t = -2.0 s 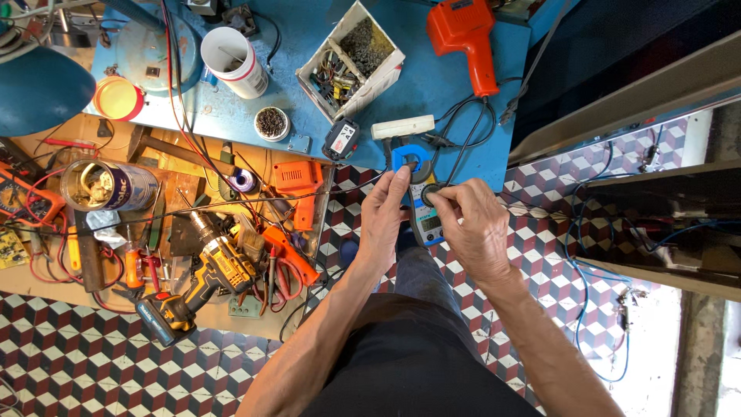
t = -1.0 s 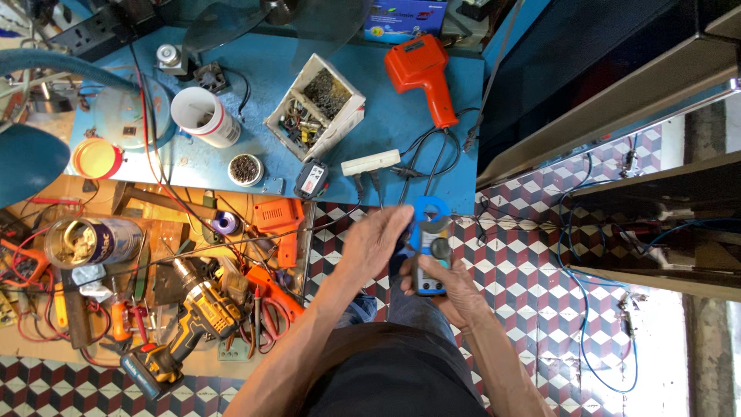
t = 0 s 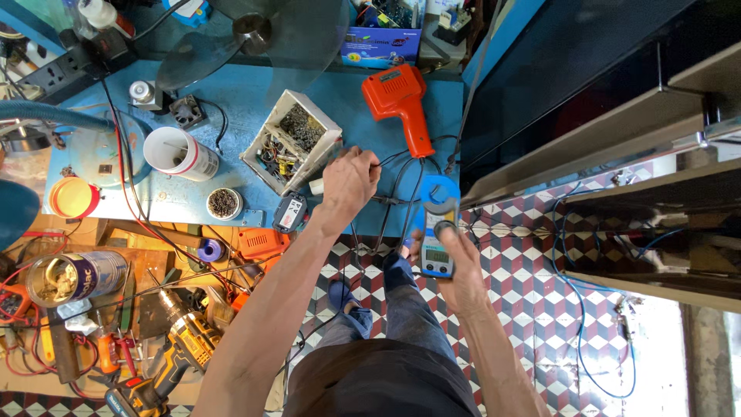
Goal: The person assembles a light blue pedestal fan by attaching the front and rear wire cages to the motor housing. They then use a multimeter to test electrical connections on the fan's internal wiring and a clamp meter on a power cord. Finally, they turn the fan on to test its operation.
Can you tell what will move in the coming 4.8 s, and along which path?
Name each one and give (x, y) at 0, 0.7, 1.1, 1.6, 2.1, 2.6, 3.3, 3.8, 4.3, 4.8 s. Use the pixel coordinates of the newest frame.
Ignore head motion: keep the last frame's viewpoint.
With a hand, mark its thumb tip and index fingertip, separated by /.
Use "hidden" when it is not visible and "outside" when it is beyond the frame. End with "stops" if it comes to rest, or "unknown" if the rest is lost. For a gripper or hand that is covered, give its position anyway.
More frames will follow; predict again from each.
blue clamp meter: (438, 227) (420, 198) (421, 193) (407, 198) (396, 200) (394, 192) (397, 188) (392, 193) (387, 194) (392, 187)
black power cord: (397, 162) (389, 151) (391, 149) (391, 150) (395, 152) (407, 154) (422, 162) (427, 175) stops
left hand: (377, 170)/(372, 162) (379, 159)/(374, 154) (382, 161)/(376, 156) (381, 159)/(377, 155) (380, 158)/(376, 154) (381, 155)/(379, 153) (376, 150)/(373, 140) (368, 233)/(361, 213) (375, 222)/(374, 209) (388, 230)/(400, 220)
right hand: (443, 229)/(424, 220) (447, 180)/(406, 180) (446, 176)/(410, 175) (423, 178)/(404, 184) (408, 177)/(393, 183) (402, 203)/(392, 197) (417, 204)/(389, 210) (415, 206)/(390, 211) (414, 208)/(390, 213) (414, 206)/(396, 213)

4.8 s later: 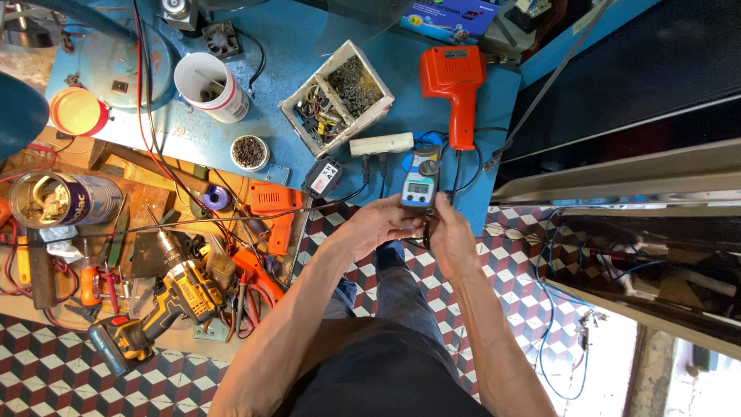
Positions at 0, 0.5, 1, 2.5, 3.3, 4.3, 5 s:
left hand: (410, 215)/(422, 206) (414, 214)/(397, 197) (391, 238)/(379, 222) (362, 286)/(366, 270) outside/(195, 412) outside unknown
right hand: (442, 195)/(419, 198) (445, 201)/(440, 192) (445, 201)/(448, 186) (409, 300)/(423, 272) (214, 406)/(219, 376) outside outside

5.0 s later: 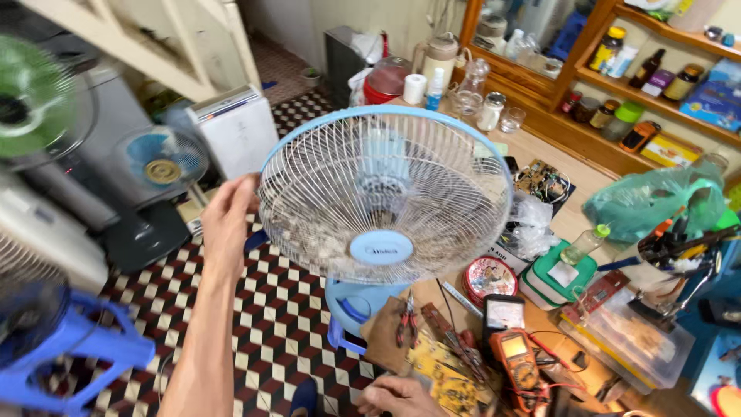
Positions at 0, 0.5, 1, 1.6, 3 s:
left hand: (245, 184)/(254, 184) (328, 130)/(340, 134) (382, 135)/(391, 135) (381, 134)/(392, 139) (369, 200)/(370, 189)
right hand: (371, 388)/(364, 395) (312, 307)/(306, 311) (272, 285)/(271, 286) (256, 204)/(265, 211) (297, 325)/(303, 323)

